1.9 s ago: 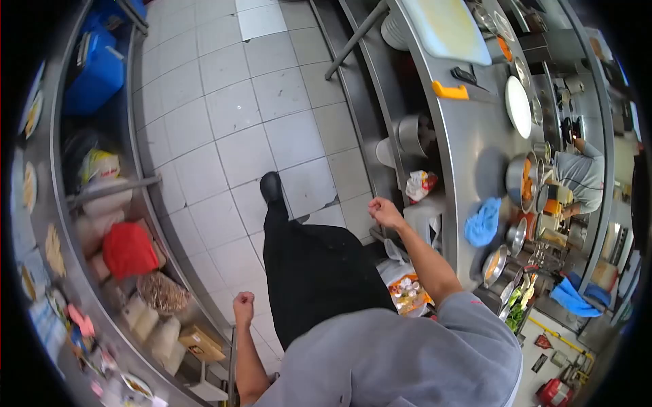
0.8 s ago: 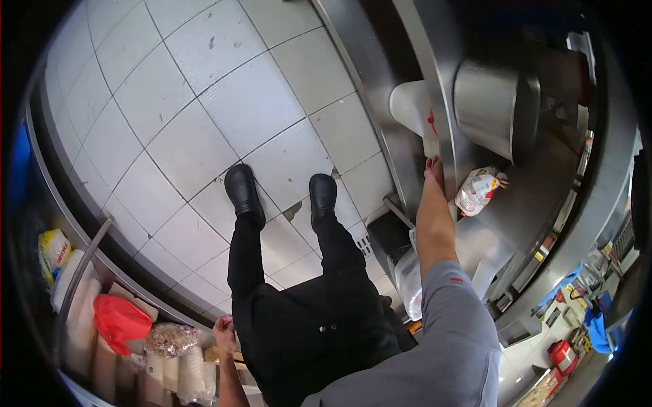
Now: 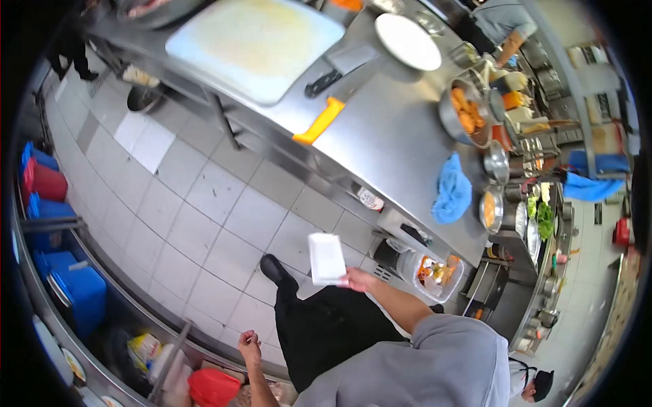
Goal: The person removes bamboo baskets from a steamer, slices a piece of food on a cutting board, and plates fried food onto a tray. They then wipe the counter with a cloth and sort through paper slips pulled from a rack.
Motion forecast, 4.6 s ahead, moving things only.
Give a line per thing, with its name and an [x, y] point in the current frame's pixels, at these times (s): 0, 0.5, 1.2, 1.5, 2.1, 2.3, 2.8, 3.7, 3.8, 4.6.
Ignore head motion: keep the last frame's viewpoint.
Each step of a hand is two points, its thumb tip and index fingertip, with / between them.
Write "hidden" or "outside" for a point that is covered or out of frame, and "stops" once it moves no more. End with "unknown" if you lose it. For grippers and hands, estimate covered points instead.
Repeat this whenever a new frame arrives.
white rectangular tray: [326, 258] [411, 157] [405, 143] [405, 143] [397, 157] [390, 126] [396, 89] [407, 104] stops
blue cloth: [451, 190] [451, 190] [451, 190] [451, 190] [420, 129] [438, 115] [451, 103] [498, 112] stops
left hand: [254, 333]/[253, 332] [266, 210]/[264, 206] [395, 141]/[389, 131] [392, 153]/[380, 147] [391, 139]/[391, 125] [366, 124]/[367, 108] [369, 85]/[373, 71] [389, 103]/[389, 87] [387, 105]/[387, 88] [375, 116]/[376, 99]
right hand: [340, 275]/[334, 267] [417, 201]/[419, 182] [464, 108]/[468, 100] [482, 144]/[485, 136] [423, 140]/[424, 121] [434, 129]/[437, 112] [433, 136]/[430, 120] [421, 111]/[422, 110] [425, 111]/[425, 110] [441, 128]/[444, 122]

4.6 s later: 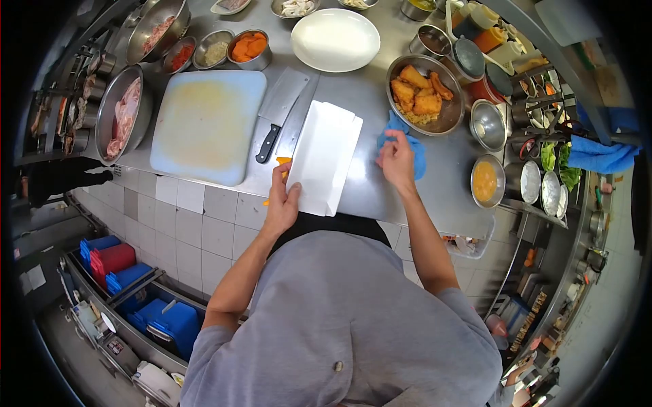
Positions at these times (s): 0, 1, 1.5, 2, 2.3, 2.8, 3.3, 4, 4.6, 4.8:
white rectangular tray: [324, 158] [338, 163] stops
fried food piece: hidden [361, 105] [341, 125] stops
fried food piece: [414, 77] [414, 77] [414, 77] [411, 75] [371, 93] [339, 142] stops
fried food piece: hidden hidden hidden hidden hidden [423, 103] [424, 104] [394, 114] [342, 151] [342, 151]
left hand: [297, 186]/[295, 167] [311, 176]/[307, 165] [303, 187]/[299, 176] [297, 190]/[290, 177] [292, 196]/[284, 183] [288, 193]/[278, 176] [307, 174]/[300, 158] [323, 145]/[321, 134] [317, 147]/[318, 132] [369, 126]/[370, 114]
right hand: [381, 143]/[386, 131] [372, 106]/[373, 105] [379, 102]/[382, 95] [414, 84]/[419, 70] [372, 106]/[377, 84] [354, 135]/[356, 117] [437, 114]/[429, 91] [408, 127]/[410, 116] [404, 160]/[409, 146] [411, 173]/[414, 155]

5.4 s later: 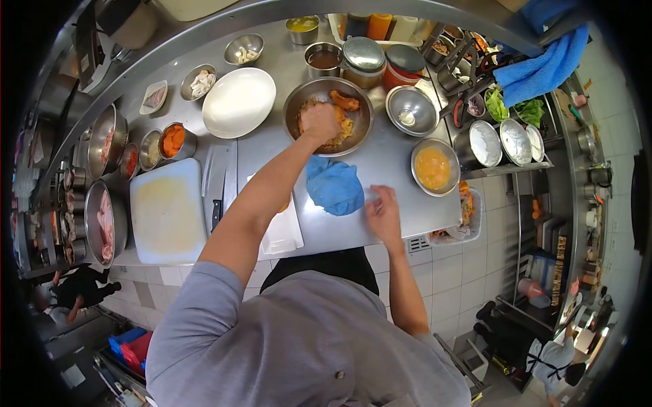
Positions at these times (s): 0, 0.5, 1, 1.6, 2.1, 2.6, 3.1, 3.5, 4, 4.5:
fried food piece: [309, 121] [306, 126] [276, 216] stops
fried food piece: [262, 148] [262, 148] [262, 148] [262, 148] [287, 128] [263, 223] [274, 227] stops
fried food piece: [344, 101] [344, 101] [344, 101] [344, 101] [344, 101] [344, 101] [344, 101] [333, 117] [303, 168] [573, 264]
left hand: [340, 128]/[326, 115] [306, 133]/[300, 127] [263, 228]/[262, 217] [265, 192]/[258, 180] [240, 220]/[233, 213] [266, 241]/[255, 222] [266, 240]/[253, 225] [257, 246]/[245, 235] [268, 248]/[259, 238] [266, 250]/[258, 242]
right hand: [370, 201]/[373, 186] [356, 158]/[357, 146] [287, 222]/[287, 217] [314, 150]/[321, 143] [304, 123]/[314, 117] [285, 212]/[280, 206] [328, 203]/[331, 193] [347, 124]/[345, 114] [320, 174]/[317, 168] [315, 210]/[320, 200]

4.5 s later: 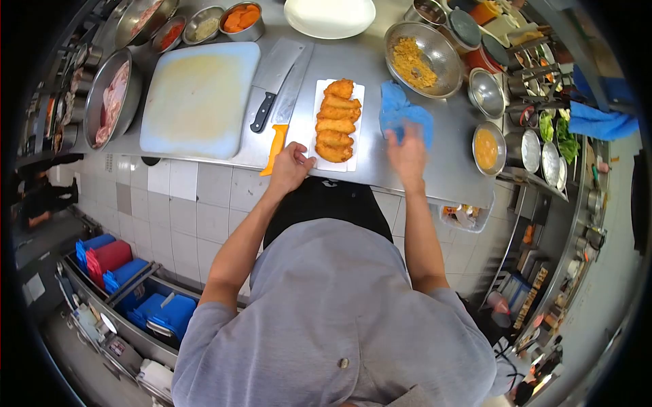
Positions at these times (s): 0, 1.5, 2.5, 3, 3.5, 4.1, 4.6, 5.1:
white rectangular tray: [337, 126] [501, 285] [549, 312] [556, 302] [560, 302] hidden hidden hidden
blue cloth: [404, 115] [404, 115] [404, 115] [404, 115] [404, 115] [404, 115] [402, 123] [284, 250]
left hand: [314, 163]/[306, 152] [477, 290]/[482, 284] [544, 305]/[545, 304] [549, 295]/[551, 293] [546, 279]/[545, 275] [465, 284]/[456, 275] [403, 290]/[390, 285] [281, 264]/[271, 259]
right hand: [388, 137]/[397, 129] [482, 305]/[484, 300] [536, 316]/[536, 314] [543, 306]/[543, 305] [555, 296]/[557, 295] [516, 278]/[519, 273] [432, 173]/[437, 147] [284, 268]/[276, 257]

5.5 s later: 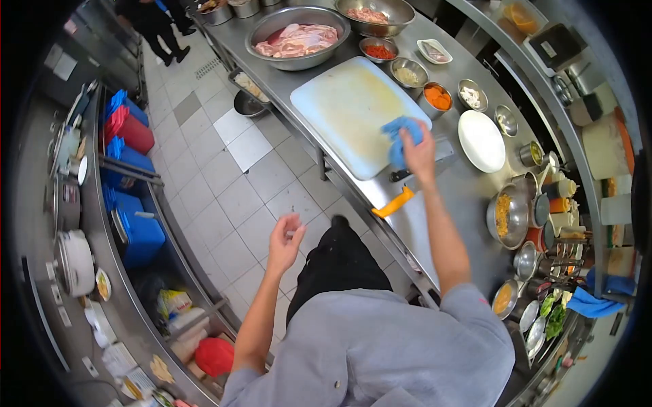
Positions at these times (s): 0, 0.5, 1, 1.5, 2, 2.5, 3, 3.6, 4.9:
blue cloth: [401, 138] [239, 119] [251, 116] [284, 129] [451, 350] [360, 380] [421, 303] [471, 226] [479, 264]
left hand: [302, 228]/[297, 220] [226, 187]/[226, 185] [221, 156]/[223, 149] [222, 136]/[225, 130] [310, 203]/[318, 198] [362, 284]/[374, 282] [421, 305]/[422, 305] [386, 197]/[388, 194] [357, 212]/[356, 209]
right hand: [401, 132]/[407, 123] [243, 97]/[248, 98] [260, 90]/[264, 92] [294, 114]/[292, 112] [442, 352]/[444, 353] [363, 387]/[367, 391] [413, 315]/[429, 311] [451, 235]/[463, 225] unknown

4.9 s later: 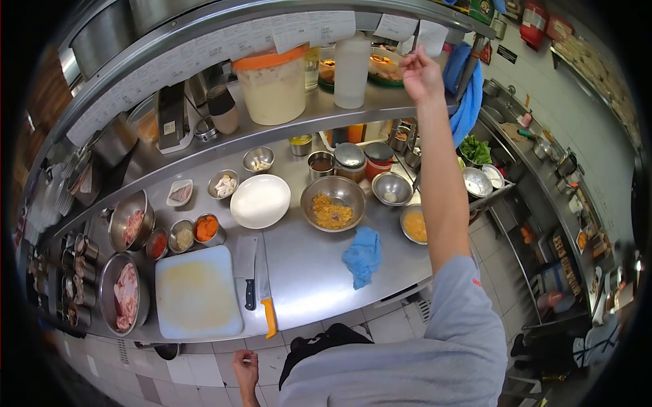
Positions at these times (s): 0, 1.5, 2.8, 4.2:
metal ticket spike: [206, 130] [206, 130] [149, 194] [152, 315]
white paper slips: hidden hidden [88, 126] [137, 224]
left hand: [255, 356]/[252, 355] [253, 370]/[250, 368] [103, 262]/[102, 256] [133, 240]/[134, 231]
right hand: [422, 43]/[417, 45] [350, 33]/[352, 36] [159, 170]/[162, 171] [138, 228]/[139, 223]

